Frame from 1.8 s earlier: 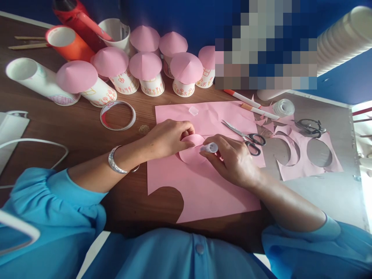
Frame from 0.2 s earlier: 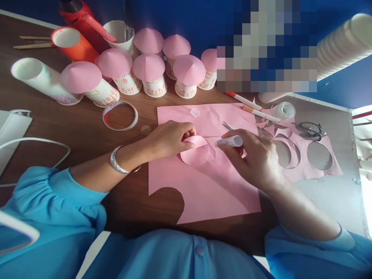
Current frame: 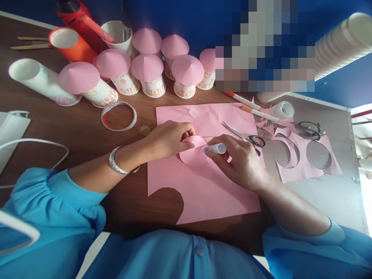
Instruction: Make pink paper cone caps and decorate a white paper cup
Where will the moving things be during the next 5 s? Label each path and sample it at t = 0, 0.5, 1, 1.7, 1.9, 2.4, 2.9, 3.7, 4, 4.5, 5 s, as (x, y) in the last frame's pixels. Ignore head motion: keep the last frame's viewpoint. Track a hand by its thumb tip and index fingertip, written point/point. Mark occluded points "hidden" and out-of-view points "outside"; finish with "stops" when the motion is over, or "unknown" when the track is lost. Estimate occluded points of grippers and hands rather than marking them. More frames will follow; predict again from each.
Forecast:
white glue stick: (216, 149) (213, 147) (207, 151) (215, 149) (214, 148) (230, 141) (232, 128) (236, 127) (228, 130) (230, 134) (227, 113)
clear glue stick cap: (194, 112) (194, 112) (194, 112) (194, 112) (194, 112) (194, 112) (194, 112) (205, 118) (207, 124) (211, 129) hidden
pink paper circle (cone cap): (194, 151) (193, 151) (193, 151) (193, 151) (193, 151) (193, 150) (195, 152) hidden hidden hidden (200, 145)
left hand: (189, 142)/(190, 141) (195, 144)/(190, 141) (195, 145)/(191, 141) (193, 143)/(190, 140) (194, 145)/(190, 141) (189, 144)/(189, 141) (190, 133)/(196, 130) (206, 123)/(206, 116) (209, 128)/(209, 124) (217, 135)/(215, 126) (190, 151)/(194, 141)
right hand: (209, 150)/(210, 148) (209, 147)/(211, 147) (202, 153)/(203, 150) (208, 151)/(208, 147) (209, 149)/(211, 149) (221, 143)/(222, 141) (231, 133)/(228, 126) (230, 129)/(227, 125) (225, 135)/(222, 128) (224, 136)/(218, 134) (229, 118)/(226, 110)

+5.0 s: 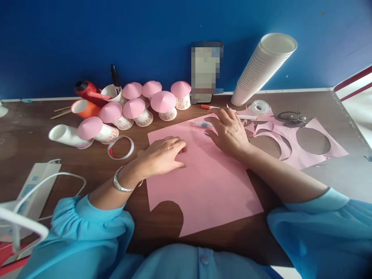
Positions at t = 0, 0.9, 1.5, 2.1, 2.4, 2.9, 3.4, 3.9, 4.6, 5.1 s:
pink paper circle (cone cap): (187, 157) (184, 144) (185, 145) (184, 145) (184, 145) (185, 145) (185, 146) (186, 148) stops
left hand: (181, 164)/(183, 154) (184, 134)/(175, 142) (188, 140)/(175, 146) (187, 139)/(176, 145) (186, 138)/(178, 145) (186, 138)/(180, 145) (186, 139)/(180, 146) (189, 142)/(184, 148) (195, 148)/(174, 152) (190, 149)/(182, 153)
right hand: (208, 128)/(204, 123) (193, 137)/(198, 146) (193, 144)/(197, 152) (193, 145)/(198, 154) (192, 146)/(197, 155) (192, 148)/(199, 159) (192, 142)/(201, 158) (189, 146)/(198, 159) (192, 144)/(201, 158) (197, 138)/(202, 157)

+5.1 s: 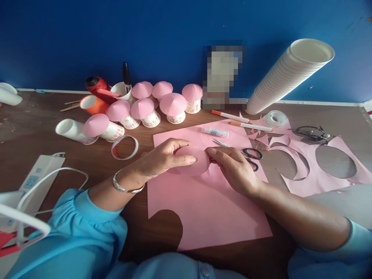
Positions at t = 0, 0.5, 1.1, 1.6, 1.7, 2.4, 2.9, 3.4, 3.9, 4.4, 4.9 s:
left hand: (199, 159)/(189, 163) (201, 160)/(185, 163) (199, 153)/(177, 156) (203, 155)/(182, 160) (201, 153)/(185, 160) (203, 156)/(181, 158) (200, 150)/(186, 157) (200, 149)/(188, 155) (202, 154)/(190, 157) (199, 149)/(187, 156) (195, 142)/(188, 152)
right hand: (207, 148)/(210, 169) (201, 157)/(207, 169) (198, 163)/(205, 169) (199, 161)/(206, 171) (197, 164)/(205, 171) (200, 159)/(205, 167) (196, 164)/(206, 172) (199, 159)/(203, 170) (200, 160)/(203, 166) stops

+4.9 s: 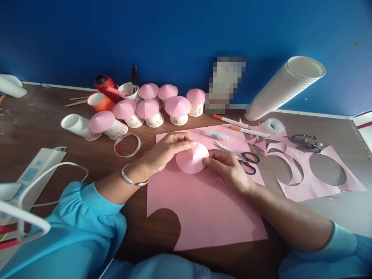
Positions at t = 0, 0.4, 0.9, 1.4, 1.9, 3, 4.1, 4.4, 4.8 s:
left hand: (198, 142)/(190, 151) (198, 142)/(189, 150) (203, 144)/(187, 156) (200, 138)/(185, 154) (200, 158)/(191, 160) (199, 157)/(202, 154) stops
right hand: (203, 159)/(203, 167) (204, 155)/(202, 164) (202, 158)/(204, 164) (204, 155)/(203, 162) (207, 150)/(203, 159) (205, 155)/(208, 163) (200, 162)/(196, 164) (202, 159)/(197, 162) (202, 158)/(203, 167)

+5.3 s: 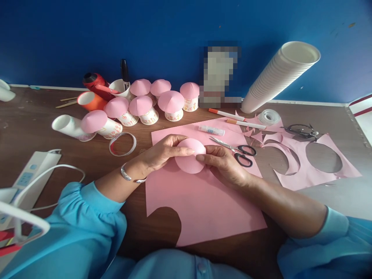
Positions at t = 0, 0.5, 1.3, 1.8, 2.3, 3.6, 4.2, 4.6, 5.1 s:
pink paper circle (cone cap): (191, 155) (190, 152) (189, 148) (188, 148) (189, 150) (191, 145) stops
left hand: (195, 154)/(201, 150) (193, 148)/(200, 146) (191, 143)/(199, 143) (196, 155)/(196, 155) (193, 148)/(196, 151) (195, 152)/(203, 145) (195, 150)/(200, 141) (191, 140)/(199, 135) (196, 150)/(201, 141)
right hand: (196, 156)/(195, 161) (201, 153)/(205, 161) (202, 150)/(203, 158) (198, 155)/(202, 161) (201, 154)/(203, 159) (206, 143)/(205, 152) (203, 146)/(204, 155) (204, 146)/(205, 155) (205, 144)/(204, 150)

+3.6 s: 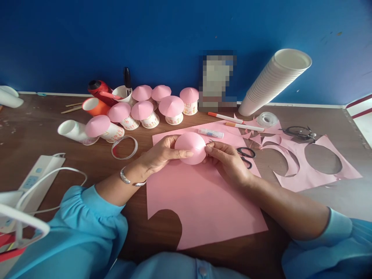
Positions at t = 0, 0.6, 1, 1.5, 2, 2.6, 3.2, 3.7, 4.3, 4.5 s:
pink paper circle (cone cap): (191, 148) (191, 148) (191, 145) (190, 146) (191, 143) (192, 142) (193, 144) (191, 142) (187, 142) (189, 140)
left hand: (195, 154)/(202, 148) (194, 152)/(200, 143) (191, 143)/(199, 138) (195, 152)/(201, 144) (197, 156)/(200, 147) (197, 152)/(201, 148) (191, 145)/(198, 142) (196, 151)/(197, 146) stops
right hand: (205, 146)/(205, 155) (203, 149)/(204, 157) (203, 148)/(205, 157) (204, 147)/(204, 152) (204, 147)/(206, 153) (203, 149)/(203, 154) (206, 143)/(207, 153) (204, 146)/(207, 155) (203, 146)/(201, 147) (204, 146)/(201, 149)

